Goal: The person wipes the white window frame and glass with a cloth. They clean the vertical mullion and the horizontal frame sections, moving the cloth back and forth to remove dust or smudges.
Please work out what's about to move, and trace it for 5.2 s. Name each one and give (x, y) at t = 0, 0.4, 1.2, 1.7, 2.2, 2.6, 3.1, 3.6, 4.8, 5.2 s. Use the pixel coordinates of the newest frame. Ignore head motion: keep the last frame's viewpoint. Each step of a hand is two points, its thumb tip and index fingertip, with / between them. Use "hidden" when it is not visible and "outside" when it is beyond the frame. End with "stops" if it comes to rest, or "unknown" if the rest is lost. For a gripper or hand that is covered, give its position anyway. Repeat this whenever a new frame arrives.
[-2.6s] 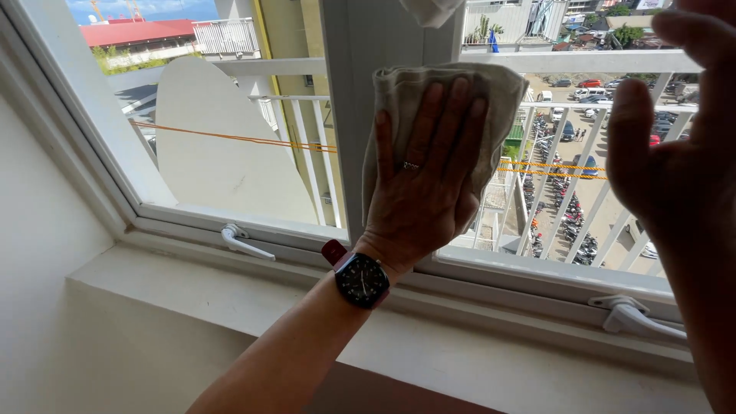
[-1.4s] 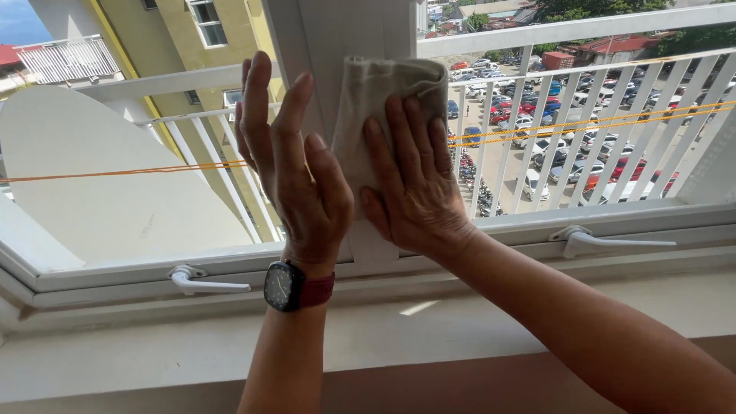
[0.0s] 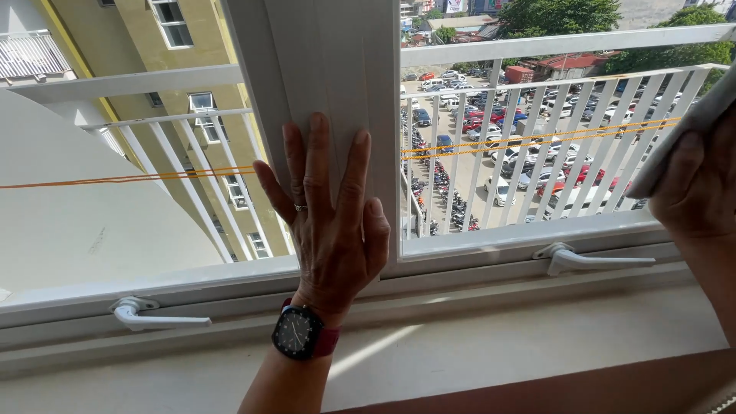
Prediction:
folded beige cloth: hidden (420, 151) (697, 168) (641, 143) (568, 110) (413, 160) (399, 146) (714, 79) outside (726, 75)
left hand: (369, 196)/(362, 139) (372, 201)/(362, 142) (411, 223)/(408, 170) (412, 216)/(407, 161) (391, 215)/(381, 152) (374, 212)/(361, 146) (365, 209)/(350, 147) (436, 239)/(454, 195) (481, 223)/(507, 170) (489, 233)/(515, 172)

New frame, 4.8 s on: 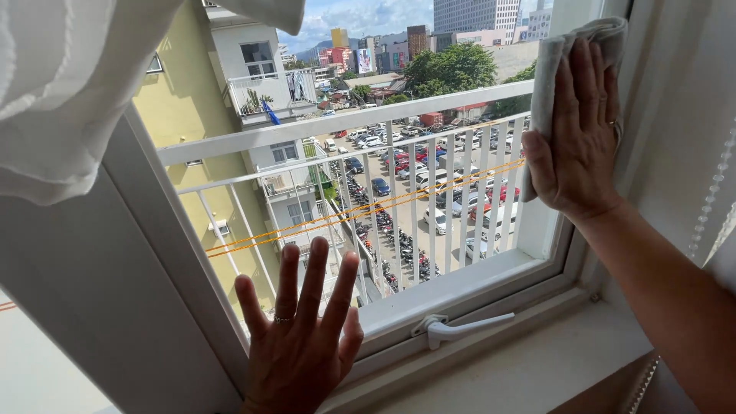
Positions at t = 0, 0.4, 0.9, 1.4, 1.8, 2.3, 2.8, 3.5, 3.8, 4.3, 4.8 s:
folded beige cloth: (569, 92) (510, 145) (388, 151) (267, 180) (285, 341) (283, 294) (345, 330) (338, 336) (339, 326) (327, 282) (318, 273)
left hand: (353, 307)/(353, 257) (357, 319)/(355, 262) (229, 313)/(221, 268) (29, 344)/(42, 270) (33, 352)/(44, 279) (145, 338)/(119, 278) (185, 342)/(157, 287) (182, 349)/(159, 294) (182, 350)/(163, 299) (182, 352)/(176, 301) (184, 357)/(183, 310)
right hand: (533, 135)/(560, 60) (496, 208)/(492, 148) (385, 215)/(364, 153) (240, 213)/(196, 170) (268, 409)/(236, 397) (259, 351)/(216, 329) (334, 372)/(286, 383) (291, 386)/(280, 381) (320, 369)/(286, 361) (314, 348)/(267, 323) (303, 273)/(286, 261)

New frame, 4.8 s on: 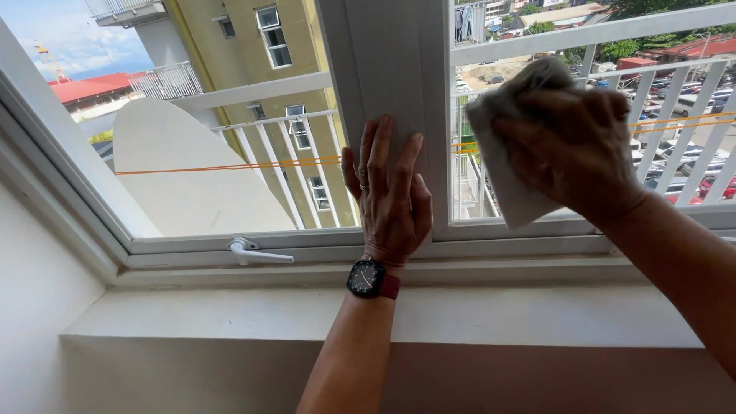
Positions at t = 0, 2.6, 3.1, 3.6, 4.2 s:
folded beige cloth: (523, 138) (492, 122) (458, 90) (442, 181) (378, 213)
left hand: (412, 176)/(421, 139) (472, 141)/(520, 98) (469, 119)/(462, 61) (460, 201)/(439, 147) (398, 231)/(384, 181)

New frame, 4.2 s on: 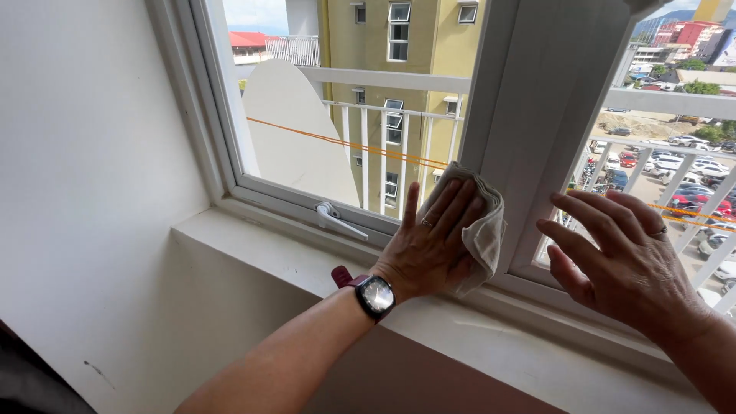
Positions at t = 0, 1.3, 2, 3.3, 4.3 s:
folded beige cloth: (466, 224) (518, 147) (501, 229) (544, 103) (516, 133)
left hand: (479, 249)/(484, 196) (549, 185)/(520, 112) (520, 271)/(505, 198) (580, 147)/(579, 67) (555, 176)/(539, 106)
right hand: (556, 244)/(543, 223) (617, 230)/(635, 192) (585, 243)/(588, 212) (595, 233)/(600, 203) (572, 247)/(573, 218)

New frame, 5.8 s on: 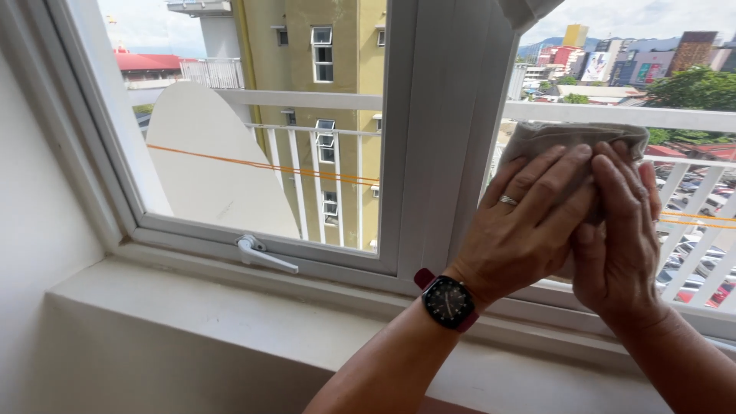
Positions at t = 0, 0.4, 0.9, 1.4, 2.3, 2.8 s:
folded beige cloth: (575, 167) (528, 141) outside outside (500, 180) (458, 101)
left hand: (583, 208)/(600, 172) (491, 176)/(520, 149) (522, 196)/(553, 172) (444, 154)/(462, 125) (392, 148)/(407, 116) (331, 152)/(340, 111)
right hand: (587, 222)/(603, 161) (477, 180)/(497, 130) outside unknown

